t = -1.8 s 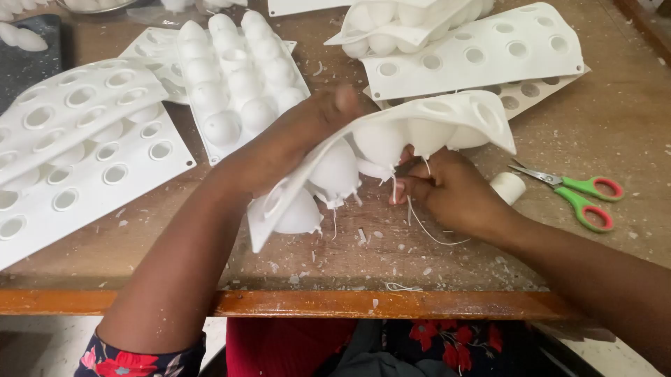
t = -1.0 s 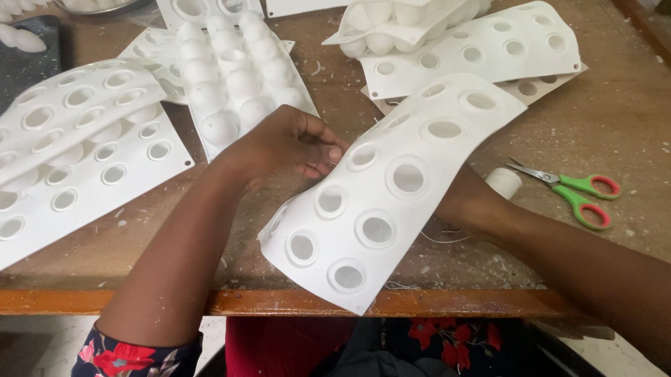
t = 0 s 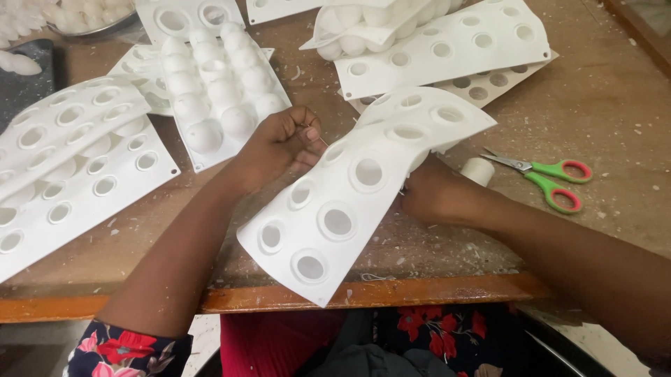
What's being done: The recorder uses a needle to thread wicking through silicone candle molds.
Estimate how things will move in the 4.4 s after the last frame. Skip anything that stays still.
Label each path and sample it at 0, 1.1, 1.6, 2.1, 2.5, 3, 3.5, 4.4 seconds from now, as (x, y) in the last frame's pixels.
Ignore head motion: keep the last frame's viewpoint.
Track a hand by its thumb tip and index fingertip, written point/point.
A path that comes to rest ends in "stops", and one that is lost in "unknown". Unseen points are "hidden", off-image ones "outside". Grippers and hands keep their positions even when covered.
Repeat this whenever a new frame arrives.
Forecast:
long metal needle: (324, 141) hidden (323, 150) (321, 148) (320, 146) (318, 144) (318, 145) (310, 138)
left hand: (314, 134)/(315, 139) (332, 144)/(329, 151) (320, 141)/(320, 146) (314, 129)/(316, 137) (326, 172)/(329, 168) (318, 142)/(318, 146) (325, 148)/(321, 144) (298, 119)/(299, 122)
right hand: (398, 199)/(382, 174) (390, 182)/(382, 184) (385, 179)/(378, 188) (383, 172)/(376, 185) (382, 176)/(379, 186) (366, 169)/(370, 180) (365, 181)/(372, 165) (396, 217)/(397, 197)

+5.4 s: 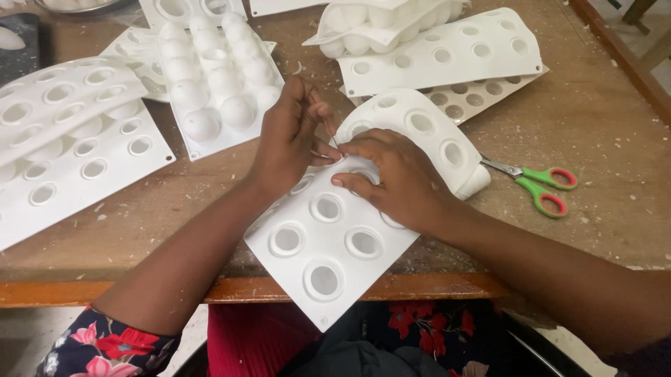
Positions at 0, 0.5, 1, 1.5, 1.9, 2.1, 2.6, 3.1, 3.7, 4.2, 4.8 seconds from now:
white silicone candle mold with egg-shaped cavities: (362, 199) (360, 201) (360, 202) (365, 201) (354, 201) (339, 197) (331, 143) (313, 122) (305, 123) (308, 124) (311, 123)
green and red scissors: (532, 180) (532, 180) (532, 180) (532, 180) (532, 180) (532, 180) (532, 180) (532, 177) (530, 184) (545, 168) (415, 213)
long metal needle: (329, 131) (298, 98) hidden hidden hidden hidden hidden (265, 98) (256, 96) (263, 97) (265, 95)
left hand: (323, 100)/(320, 107) (291, 79)/(292, 86) (210, 42)/(221, 55) (348, 150)/(329, 161) (325, 119)/(347, 104) (329, 95)/(342, 81) (342, 135)/(332, 140) (296, 100)/(308, 114) (288, 95)/(303, 108) (295, 96)/(309, 114) (295, 94)/(309, 106)
right hand: (338, 183)/(346, 154) (334, 187)/(343, 155) (337, 186)/(346, 153) (357, 166)/(352, 139) (423, 213)/(389, 176) (413, 187)/(385, 175) (419, 66)/(421, 55) (537, 199)/(553, 195) (551, 206)/(565, 193) (553, 198)/(531, 208) (416, 222)/(409, 244)

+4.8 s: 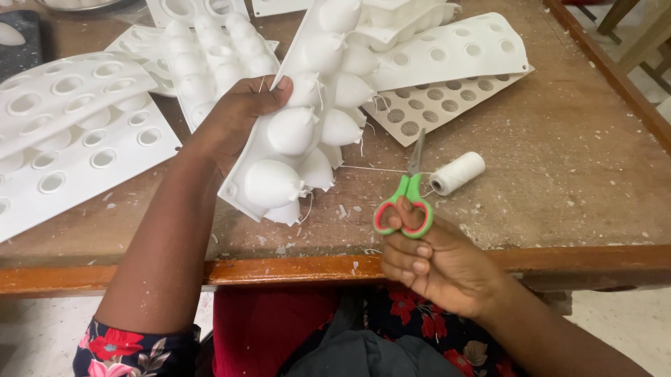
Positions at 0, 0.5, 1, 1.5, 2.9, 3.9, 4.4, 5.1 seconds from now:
white silicone candle mold with egg-shaped cavities: (306, 113) (303, 110) (304, 111) (304, 111) (306, 112) (301, 116) (326, 127) (343, 176)
green and red scissors: (408, 191) (366, 200) (356, 197) (355, 199) (357, 194) (536, 158) (541, 164) (541, 164)
left hand: (291, 83)/(305, 97) (291, 79)/(306, 96) (293, 82)/(308, 92) (294, 80)/(306, 93) (295, 80)/(305, 92) (294, 80)/(309, 98) (252, 46)/(318, 108) (294, 120)/(273, 127)
right hand: (408, 205)/(402, 227) (379, 176)/(358, 228) (351, 181)/(345, 226) (348, 187)/(348, 222) (351, 186)/(351, 226) (540, 176)/(577, 186) (495, 133)/(506, 130) (423, 198)/(392, 158)

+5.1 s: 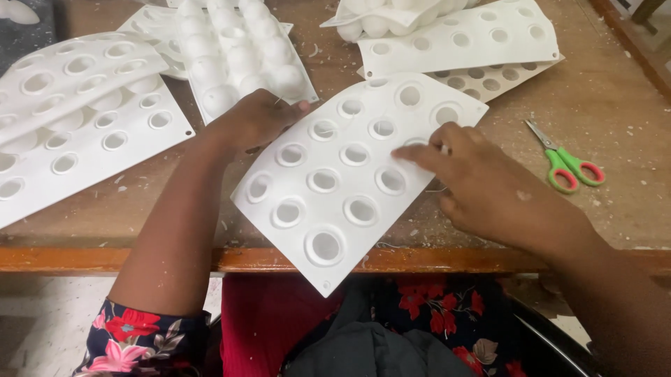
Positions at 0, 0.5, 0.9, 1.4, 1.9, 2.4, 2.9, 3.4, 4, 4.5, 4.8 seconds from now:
white silicone candle mold with egg-shaped cavities: (354, 168) (352, 129) (326, 90) (328, 87) (326, 107) (346, 110) stops
left hand: (306, 108)/(283, 116) (304, 89)/(294, 96) (274, 95)/(257, 107) (287, 122)/(254, 103) (308, 18)/(328, 54) (318, 44)/(381, 82) (324, 49)/(376, 107) (397, 125)/(403, 124) (394, 132)/(393, 126) (390, 110)/(392, 110) (397, 107)/(399, 109)
right hand: (437, 192)/(406, 150) (435, 63)/(413, 66) (363, 71)/(354, 60) (366, 173)/(339, 162) (372, 237)/(363, 208) (425, 164)/(424, 162) (421, 165)/(423, 167) (405, 128)/(403, 133) (399, 126)/(403, 117) (401, 118)/(401, 102) (405, 111)/(407, 105)

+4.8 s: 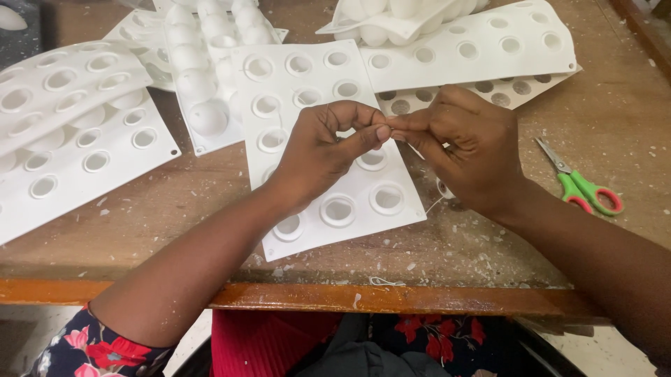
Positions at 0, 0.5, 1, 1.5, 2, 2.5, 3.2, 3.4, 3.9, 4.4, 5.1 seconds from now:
long metal needle: hidden hidden hidden (397, 134) (385, 168) (394, 171) (392, 170) (391, 170) (391, 170) (389, 172) (390, 182)
left hand: (388, 128)/(392, 129) (367, 136)/(371, 130) (400, 150)/(396, 176) (399, 151)/(397, 100) (382, 125)/(390, 116) (399, 145)/(397, 145) (400, 145)/(397, 147) (398, 145)/(398, 147) (402, 147)/(399, 149) (400, 147)/(396, 149) (401, 151)/(396, 154)
right hand: (397, 132)/(400, 126) (409, 118)/(407, 111) (403, 128)/(394, 126) (430, 101)/(426, 115) (423, 107)/(422, 107) (412, 131)/(407, 126) (413, 130)/(406, 128) (414, 129)/(408, 127) (413, 132)/(408, 128) (414, 133)/(406, 131) (408, 136)/(401, 136)

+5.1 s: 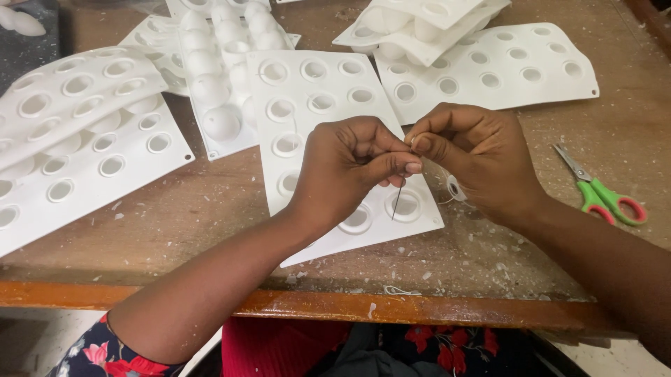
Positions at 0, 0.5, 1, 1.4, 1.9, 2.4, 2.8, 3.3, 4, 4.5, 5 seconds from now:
white silicone candle mold with egg-shaped cavities: (338, 151) (338, 151) (338, 151) (338, 151) (338, 151) (338, 151) (338, 151) (338, 151) (336, 140) (317, 118) (322, 122)
long metal needle: (399, 188) (402, 175) (402, 181) (398, 183) (397, 183) (397, 183) (431, 185) (476, 80) (473, 50) (400, 121) (388, 151)
left hand: (411, 157)/(406, 160) (391, 141)/(406, 129) (406, 157)/(407, 137) (412, 150)/(395, 131) (405, 142)/(401, 124) (384, 121)/(384, 130) (378, 114)/(381, 124) (400, 137)/(400, 138) (381, 166)/(372, 178) (322, 52)/(347, 70) (333, 61)/(360, 66)
right hand: (418, 143)/(411, 143) (418, 142)/(409, 142) (417, 145)/(411, 152) (406, 149)/(393, 151) (406, 149)/(394, 156) (407, 148)/(396, 156) (417, 156)/(399, 142) (440, 119)/(429, 125) (472, 88)/(445, 96) (421, 153)/(398, 125) (416, 180)/(390, 149)

